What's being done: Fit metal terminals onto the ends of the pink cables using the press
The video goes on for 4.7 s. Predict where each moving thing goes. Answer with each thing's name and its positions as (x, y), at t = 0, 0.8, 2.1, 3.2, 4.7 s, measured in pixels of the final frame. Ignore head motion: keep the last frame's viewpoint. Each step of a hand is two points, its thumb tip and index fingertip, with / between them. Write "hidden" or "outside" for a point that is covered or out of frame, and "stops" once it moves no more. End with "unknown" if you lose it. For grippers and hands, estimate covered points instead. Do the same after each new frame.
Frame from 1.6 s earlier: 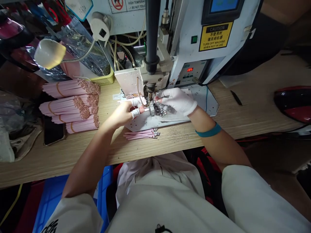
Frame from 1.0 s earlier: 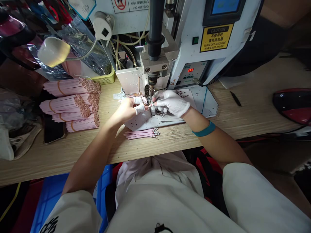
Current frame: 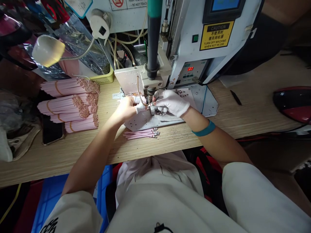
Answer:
left hand: (145, 108)/(144, 110) (140, 112)/(141, 112) (147, 109)/(144, 111) (144, 109)/(144, 109) (139, 114)/(140, 115)
right hand: (154, 104)/(154, 100) (160, 106)/(156, 107) (152, 103)/(153, 99) (153, 104)/(153, 99) (158, 101)/(156, 101)

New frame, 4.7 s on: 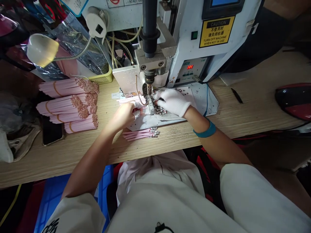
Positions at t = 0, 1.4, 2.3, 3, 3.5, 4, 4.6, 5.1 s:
pink cable: (138, 109) (141, 108) (142, 108) (141, 106) (141, 105) (141, 105) (140, 116) hidden
small metal terminal: hidden hidden (157, 103) (151, 101) (151, 101) (151, 102) (151, 118) hidden
left hand: (138, 114)/(140, 115) (148, 109)/(143, 112) (148, 109)/(142, 112) (147, 108)/(143, 109) (146, 108)/(144, 109) (143, 108)/(143, 108) (144, 118)/(144, 117) (139, 110)/(141, 112)
right hand: (158, 101)/(156, 100) (170, 93)/(164, 94) (159, 103)/(157, 102) (152, 103)/(153, 99) (152, 103)/(153, 99) (152, 103)/(153, 99) (161, 97)/(160, 96) (163, 102)/(160, 103)

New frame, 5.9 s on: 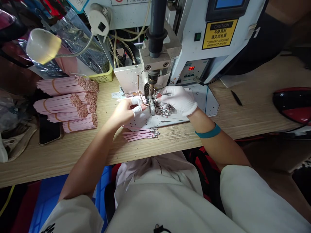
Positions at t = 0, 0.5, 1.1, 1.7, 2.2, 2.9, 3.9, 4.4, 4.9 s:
small metal terminal: (156, 98) (152, 101) (152, 101) (152, 102) (152, 108) hidden hidden hidden hidden
left hand: (147, 108)/(142, 112) (147, 108)/(144, 110) (148, 108)/(144, 109) (146, 109)/(142, 110) (145, 111)/(144, 112) (140, 108)/(140, 107) (146, 106)/(144, 109) (150, 107)/(148, 108) (146, 108)/(145, 109)
right hand: (158, 98)/(158, 97) (154, 104)/(154, 100) (154, 103)/(154, 99) (153, 103)/(154, 99) (159, 99)/(159, 96) (157, 100)/(154, 100) (158, 105)/(159, 102) (153, 103)/(156, 101) (154, 104)/(155, 100)

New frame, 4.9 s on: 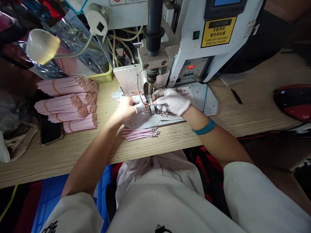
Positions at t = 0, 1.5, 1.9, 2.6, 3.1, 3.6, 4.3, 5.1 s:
small metal terminal: hidden hidden (158, 98) (153, 99) (152, 100) (151, 101) (151, 101) hidden
left hand: (146, 108)/(145, 109) (141, 111)/(142, 110) (140, 109)/(142, 110) (140, 106)/(140, 107) (147, 106)/(144, 108) (146, 107)/(146, 109) (146, 107)/(144, 108) (141, 113)/(142, 114)
right hand: (154, 103)/(155, 99) (162, 102)/(161, 101) (156, 100)/(160, 98) (154, 102)/(154, 99) (152, 103)/(153, 99) (153, 103)/(153, 99) (152, 103)/(154, 98) (161, 105)/(160, 104)

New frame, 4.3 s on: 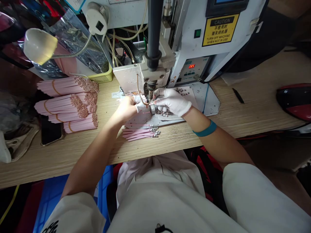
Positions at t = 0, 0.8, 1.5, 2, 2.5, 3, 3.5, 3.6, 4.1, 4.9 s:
pink cable: hidden (141, 108) (142, 106) (141, 105) (142, 104) (141, 116) hidden hidden hidden hidden
small metal terminal: hidden (160, 104) (153, 100) (152, 100) (152, 101) (151, 121) hidden hidden hidden hidden
left hand: (147, 107)/(144, 108) (141, 113)/(142, 114) (147, 107)/(144, 110) (146, 107)/(144, 110) (144, 107)/(142, 108) (141, 117)/(143, 117) (137, 109)/(138, 108) (138, 111)/(139, 111) (143, 110)/(141, 112) (147, 107)/(144, 112)
right hand: (152, 103)/(154, 98) (161, 105)/(161, 104) (153, 102)/(154, 100) (152, 103)/(154, 99) (152, 103)/(154, 99) (159, 104)/(159, 104) (159, 98)/(155, 97) (160, 100)/(157, 99) (158, 99)/(155, 99) (151, 103)/(154, 98)

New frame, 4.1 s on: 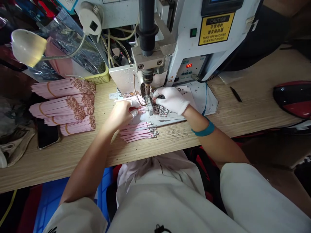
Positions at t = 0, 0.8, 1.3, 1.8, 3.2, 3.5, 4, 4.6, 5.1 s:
small metal terminal: hidden hidden hidden hidden (157, 96) (152, 99) (150, 100) stops
left hand: (140, 111)/(139, 112) (144, 107)/(142, 113) (146, 108)/(143, 112) (144, 108)/(142, 110) (141, 107)/(141, 109) (144, 107)/(141, 111) stops
right hand: (155, 99)/(153, 100) (149, 104)/(151, 98) (149, 104)/(151, 99) (149, 104)/(151, 98) (155, 98)/(159, 95) (153, 101)/(151, 99) (149, 104)/(151, 99) stops

